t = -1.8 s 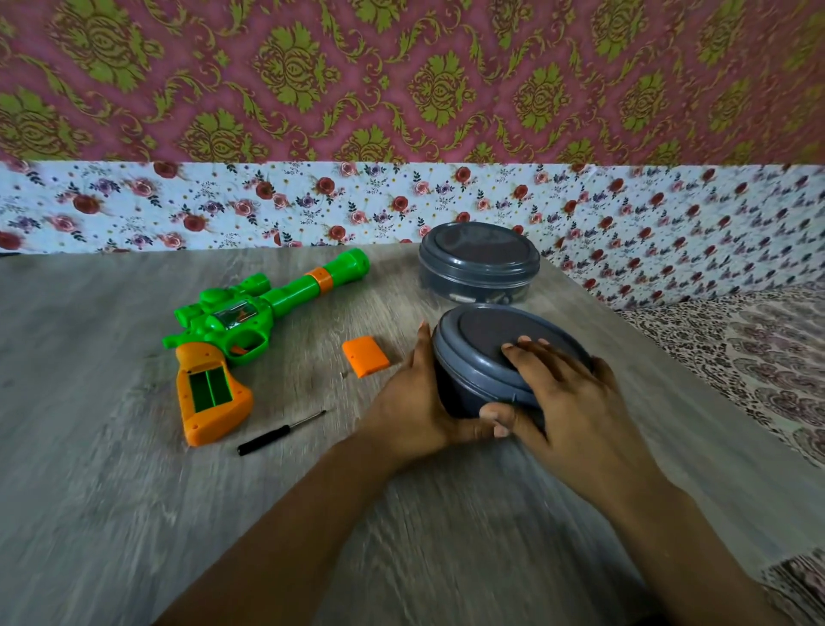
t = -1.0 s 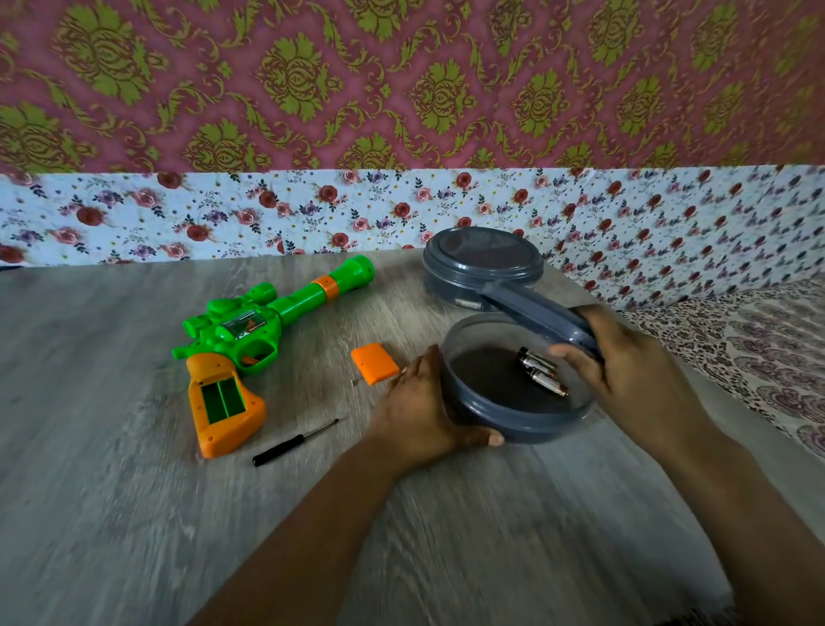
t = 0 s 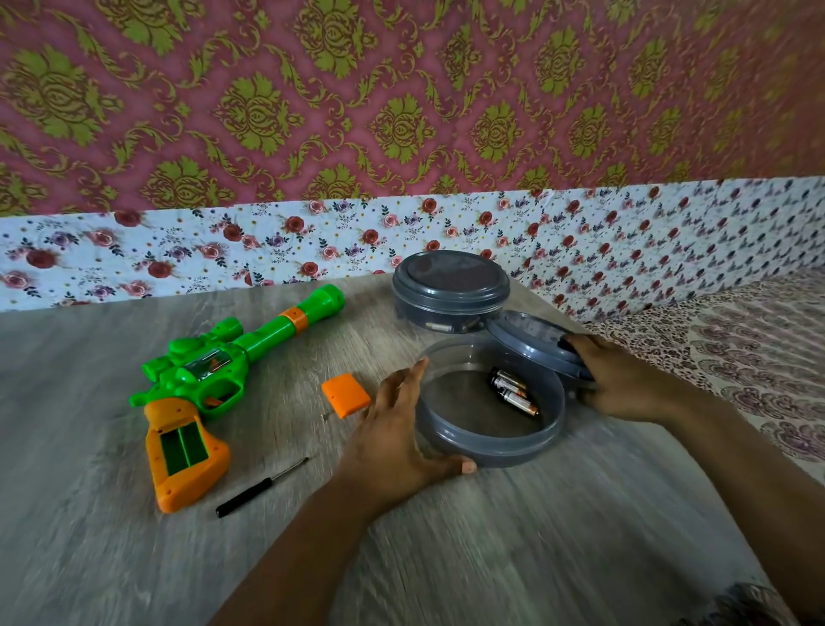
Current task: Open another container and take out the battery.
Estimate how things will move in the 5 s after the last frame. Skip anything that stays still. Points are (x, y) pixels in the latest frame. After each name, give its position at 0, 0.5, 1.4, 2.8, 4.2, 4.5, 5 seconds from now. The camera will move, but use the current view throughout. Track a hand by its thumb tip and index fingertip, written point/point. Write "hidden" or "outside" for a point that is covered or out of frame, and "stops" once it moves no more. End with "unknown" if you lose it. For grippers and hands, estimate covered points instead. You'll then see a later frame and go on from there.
round translucent grey container: (490, 405) (472, 412) (468, 413) (484, 408) (484, 408) (494, 404) (483, 413)
round grey container lid: (539, 345) (546, 345) (546, 345) (546, 345) (521, 332) (524, 333) (490, 347)
left hand: (478, 465)/(425, 347) (475, 470)/(432, 360) (475, 468)/(429, 356) (340, 564)/(311, 434) (447, 458)/(396, 361) (499, 449)/(430, 357) (490, 451)/(427, 359)
right hand: (569, 394)/(560, 336) (487, 402)/(487, 390) (495, 403)/(485, 376) (374, 473)/(326, 433) (513, 353)/(530, 313) (534, 360)/(536, 333) (512, 400)/(504, 357)

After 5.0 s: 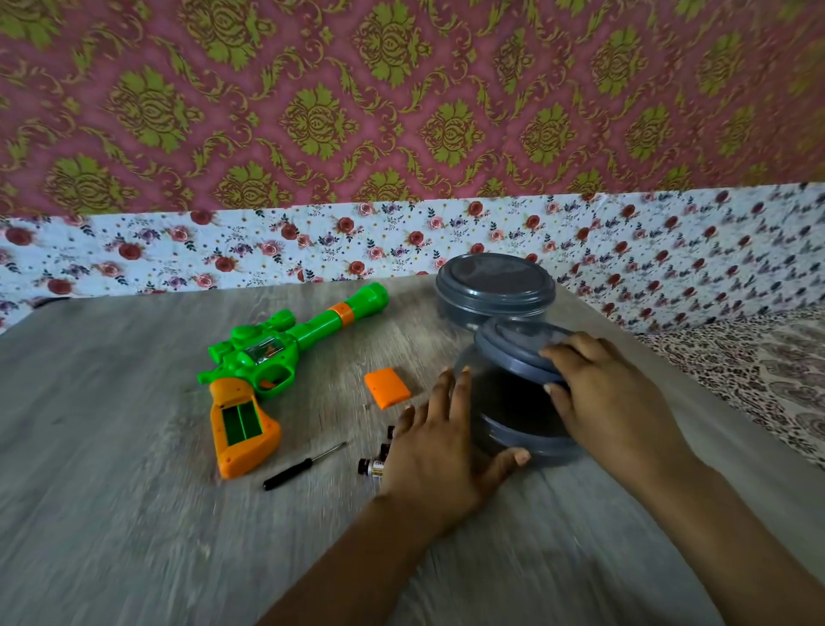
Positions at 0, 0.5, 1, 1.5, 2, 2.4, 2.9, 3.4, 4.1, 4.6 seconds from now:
round translucent grey container: (521, 413) (507, 421) (528, 433) (524, 438) (526, 440) (526, 438) (527, 437) (570, 406) (568, 384) (568, 384)
round grey container lid: (531, 350) (528, 371) (522, 380) (519, 387) (517, 385) (517, 384) (514, 378) (566, 361) (568, 347) (568, 347)
left hand: (527, 450)/(466, 357) (526, 453)/(446, 352) (522, 449)/(480, 357) (525, 451)/(482, 367) (529, 454)/(478, 361) (521, 449)/(467, 360) (519, 452)/(467, 358) (516, 446)/(462, 356) (426, 371)/(415, 339) (245, 364)/(215, 351)
right hand: (552, 403)/(546, 359) (540, 473)/(533, 420) (492, 337)/(501, 318) (486, 349)/(497, 325) (489, 351)/(500, 316) (491, 351)/(500, 320) (490, 352)/(498, 327) (545, 332)/(560, 312) (438, 379)/(438, 376) (403, 418)/(390, 409)

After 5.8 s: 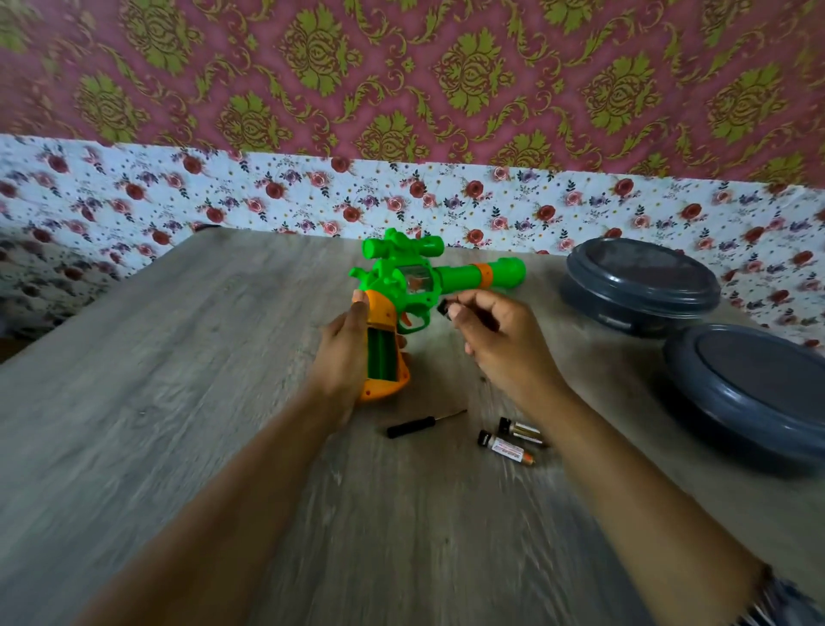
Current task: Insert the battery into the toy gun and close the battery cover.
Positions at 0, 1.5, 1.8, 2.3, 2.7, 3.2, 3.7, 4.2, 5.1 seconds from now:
green and orange toy gun: (406, 290) (425, 294) (425, 294) (423, 296) (415, 299) (417, 299) (419, 297) (423, 300) (420, 294)
AA battery: (449, 308) (426, 345) (424, 347) (403, 360) stops
AA battery: (522, 431) (522, 431) (522, 431) (522, 431) (522, 431) (522, 431) (522, 431) (517, 436) (422, 356)
left hand: (360, 292)/(388, 317) (386, 296)/(402, 311) (389, 296)/(404, 310) (387, 296)/(402, 311) (383, 298)/(401, 315) (382, 296)/(400, 314) (382, 297)/(399, 313) (382, 295)/(400, 309) (376, 300)/(399, 304)
right hand: (448, 306)/(442, 312) (408, 347)/(422, 340) (413, 348)/(421, 344) (423, 357)/(406, 338) (428, 358)/(404, 364) (416, 377)/(398, 369) (458, 358)/(443, 359) (515, 442)/(520, 430) (422, 342)/(419, 323)

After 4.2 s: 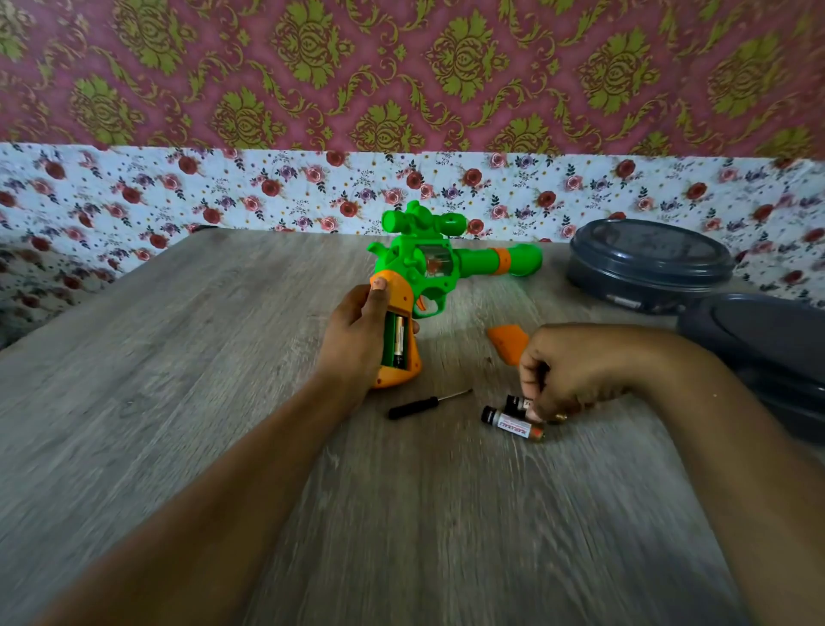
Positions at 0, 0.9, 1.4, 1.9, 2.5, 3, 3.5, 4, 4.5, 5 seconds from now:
AA battery: (526, 408) (417, 323) (384, 331) (381, 332) (377, 331) hidden hidden hidden hidden hidden
AA battery: (512, 423) (512, 423) hidden hidden hidden hidden (502, 417) (404, 335) (393, 321) (388, 333)
left hand: (377, 271)/(397, 286) (372, 278)/(396, 281) (374, 280)/(404, 286) (371, 281)/(402, 286) (360, 277)/(387, 285) (382, 315)/(400, 302) (381, 310)/(398, 298) (380, 314)/(393, 308) (382, 311)/(394, 308) (384, 322)/(392, 314)
right hand: (524, 420)/(529, 407) (421, 317)/(416, 297) (405, 330)/(388, 305) (414, 342)/(387, 301) (428, 365)/(385, 363) (428, 358)/(390, 324) (487, 437)/(501, 415) (404, 345)/(406, 330) (402, 330)/(410, 314) (393, 342)/(400, 330)

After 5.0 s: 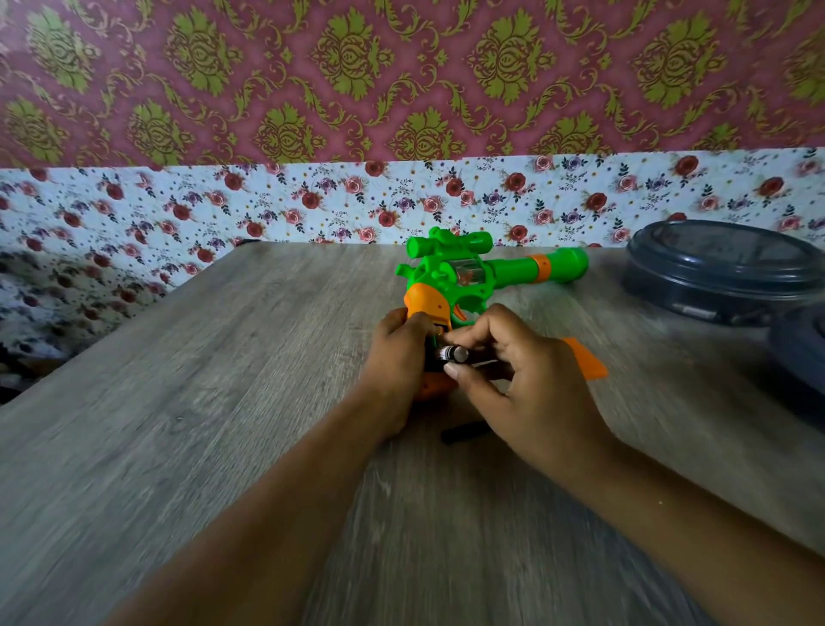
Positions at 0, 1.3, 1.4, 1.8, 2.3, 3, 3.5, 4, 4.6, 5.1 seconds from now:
orange battery cover: (586, 359) (586, 359) (586, 359) (586, 359) (586, 359) (586, 359) (586, 359) (599, 362) (469, 356) (463, 366)
AA battery: (452, 354) (439, 345) (439, 343) (436, 345) (434, 340) (432, 342) hidden hidden hidden hidden
left hand: (431, 336)/(440, 328) (433, 333)/(437, 331) (433, 333)/(436, 330) (437, 330)/(440, 328) (431, 315)/(436, 326) (425, 318)/(437, 321) (422, 310)/(447, 314) (399, 282)/(433, 302) (401, 278)/(467, 306) (410, 282)/(475, 312)
right hand: (446, 359)/(454, 346) (445, 361)/(435, 361) (444, 363)/(437, 364) (439, 360)/(433, 366) (444, 356)/(437, 354) (456, 372)/(436, 380) (564, 368)/(542, 318) (577, 378)/(554, 336) (458, 381)/(449, 337) (462, 379)/(438, 336)

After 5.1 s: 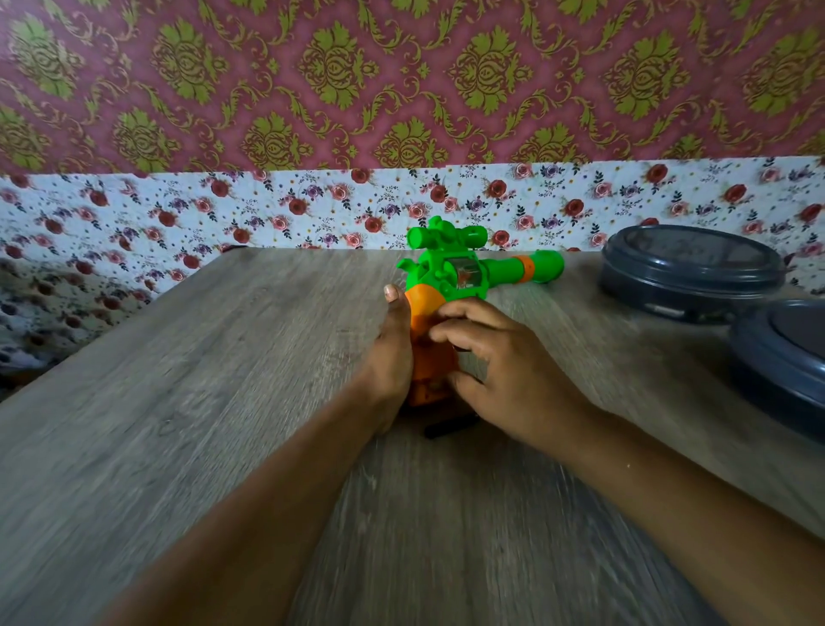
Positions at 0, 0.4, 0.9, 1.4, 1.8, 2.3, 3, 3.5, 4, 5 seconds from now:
green and orange toy gun: (450, 283) (448, 282) (442, 280) (438, 282) (443, 281) (449, 279) (467, 277) (464, 278) (457, 276) (464, 280)
orange battery cover: (436, 355) (436, 352) (433, 340) (428, 336) (433, 340) (443, 344) (445, 366) (436, 363) (427, 357) (463, 348)
small black screwdriver: (455, 425) (455, 425) (455, 425) (455, 425) (455, 425) (455, 425) (455, 425) (455, 425) (455, 425) (500, 312)
tiny metal screw: (525, 373) (525, 373) (525, 373) (525, 373) (526, 374) (511, 362) (448, 342) (446, 346) hidden hidden
left hand: (395, 284)/(457, 313) (393, 286)/(454, 307) (408, 303)/(441, 308) (413, 303)/(425, 304) (418, 307)/(432, 301) (428, 312)/(441, 295) (449, 317)/(460, 298) (443, 315)/(459, 300) (433, 309)/(447, 283) (446, 324)/(460, 297)
right hand: (445, 376)/(422, 336) (464, 357)/(427, 347) (495, 341)/(457, 320) (533, 360)/(514, 343) (523, 375)/(517, 368) (504, 360)/(509, 361) (446, 340)/(445, 338) (454, 344)/(443, 341) (458, 362)/(423, 333) (491, 316)/(482, 278)

